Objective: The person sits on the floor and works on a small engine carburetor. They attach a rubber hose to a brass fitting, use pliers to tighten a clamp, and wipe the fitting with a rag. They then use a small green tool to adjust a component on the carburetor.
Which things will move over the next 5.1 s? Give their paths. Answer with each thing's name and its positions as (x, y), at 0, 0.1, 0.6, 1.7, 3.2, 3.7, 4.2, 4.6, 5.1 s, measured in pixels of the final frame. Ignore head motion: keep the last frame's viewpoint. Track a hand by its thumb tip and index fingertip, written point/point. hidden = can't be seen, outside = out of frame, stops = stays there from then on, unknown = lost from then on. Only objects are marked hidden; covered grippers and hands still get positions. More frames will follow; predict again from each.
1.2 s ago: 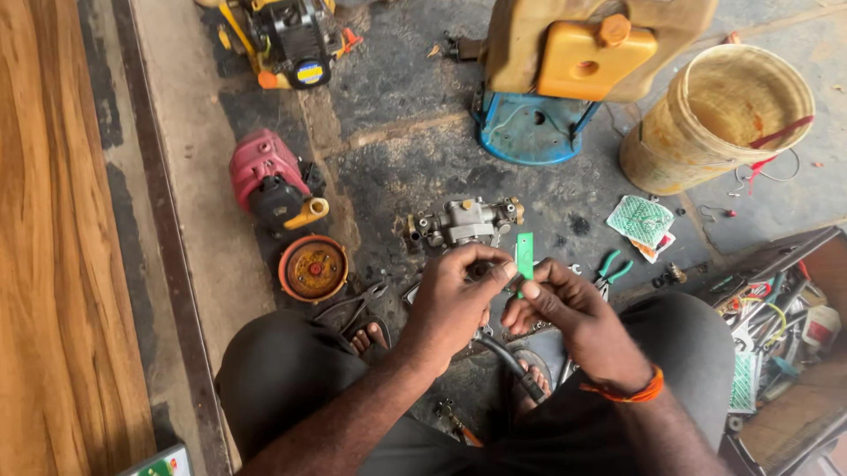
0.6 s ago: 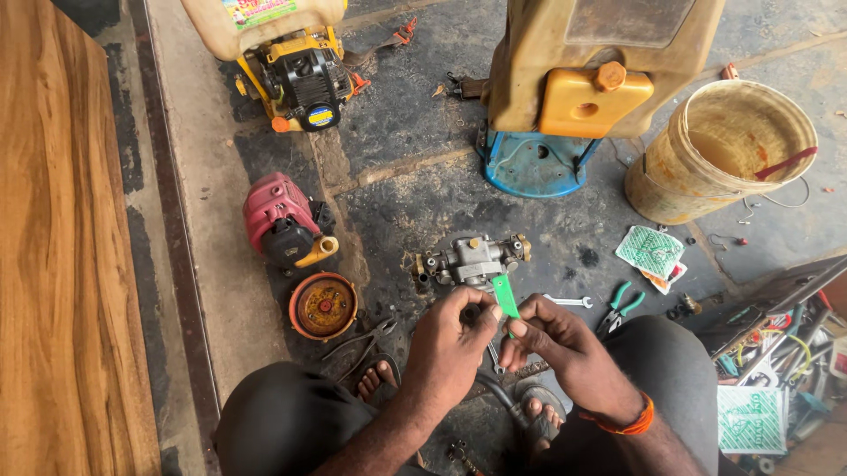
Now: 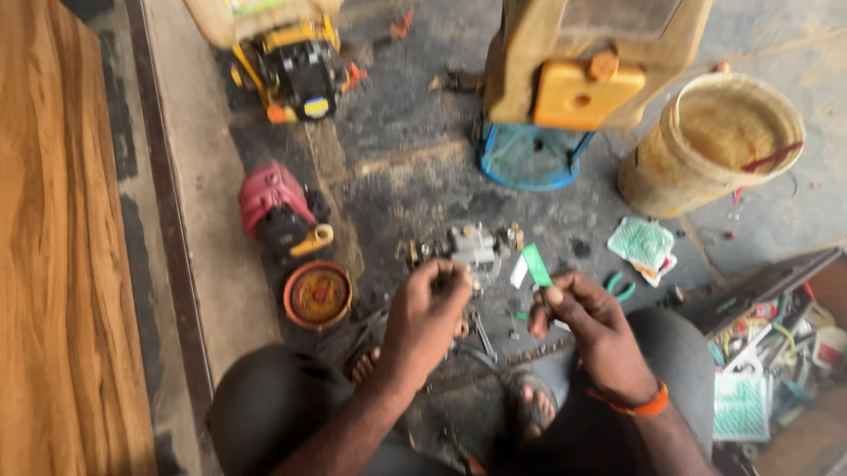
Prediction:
small green folding blade knife: (535, 266) (528, 271) (509, 311) (514, 316) (535, 276) (528, 298) (538, 306) (540, 313) (543, 314)
rubber hose with metal end fittings: (476, 357) (481, 369) (475, 364) (254, 304) (444, 322) (493, 379) (481, 363) stops
left hand: (474, 281)/(471, 287) (480, 283)/(478, 290) (485, 292)/(481, 297) (209, 253)/(204, 224) (413, 236)/(425, 207) (493, 309)/(497, 288) stops
right hand: (550, 294)/(537, 307) (547, 299)/(534, 310) (533, 340)/(531, 350) (519, 307)/(522, 322) (539, 282)/(529, 280) (538, 306)/(531, 295) (521, 308)/(521, 297) (518, 311)/(520, 301) (523, 315)/(526, 307)

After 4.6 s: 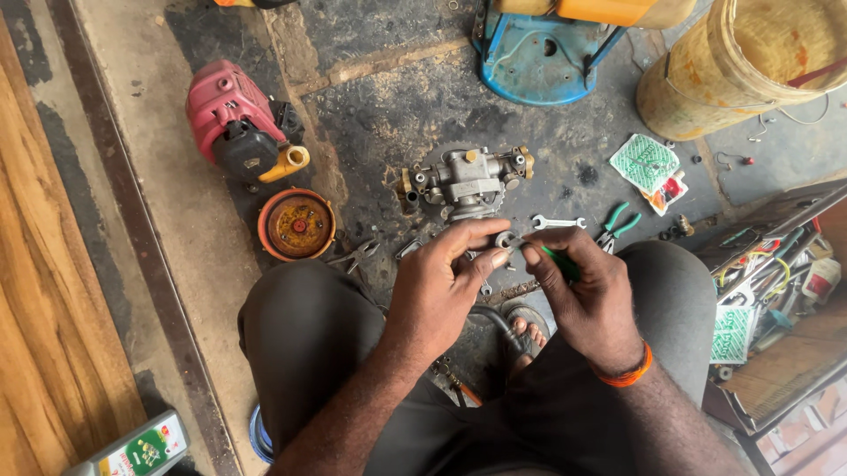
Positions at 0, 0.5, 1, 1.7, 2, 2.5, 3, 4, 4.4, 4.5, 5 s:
small green folding blade knife: (555, 258) (557, 258) (559, 259) (552, 266) (555, 260) hidden hidden (434, 260) stops
rubber hose with metal end fittings: (490, 315) (489, 318) (491, 318) (489, 319) (489, 319) (486, 330) (479, 328) (448, 301) (443, 301) (444, 299) (453, 299)
left hand: (504, 256)/(506, 225) (508, 260)/(508, 231) (506, 261)/(509, 230) (503, 258)/(506, 229) (505, 259)/(507, 229) (487, 257)/(488, 235) (475, 248)/(485, 246) (419, 231)/(413, 232) (416, 230)/(411, 234) (414, 230)/(411, 234) (413, 221)/(418, 237)
right hand: (530, 256)/(532, 244) (534, 260)/(537, 250) (532, 263)/(536, 252) (531, 264)/(534, 253) (529, 266)/(533, 258) (541, 249)/(540, 239) (498, 244)/(502, 237) (607, 348)/(642, 311) (619, 348)/(639, 303) (617, 339)/(638, 310) (633, 318)/(648, 321)

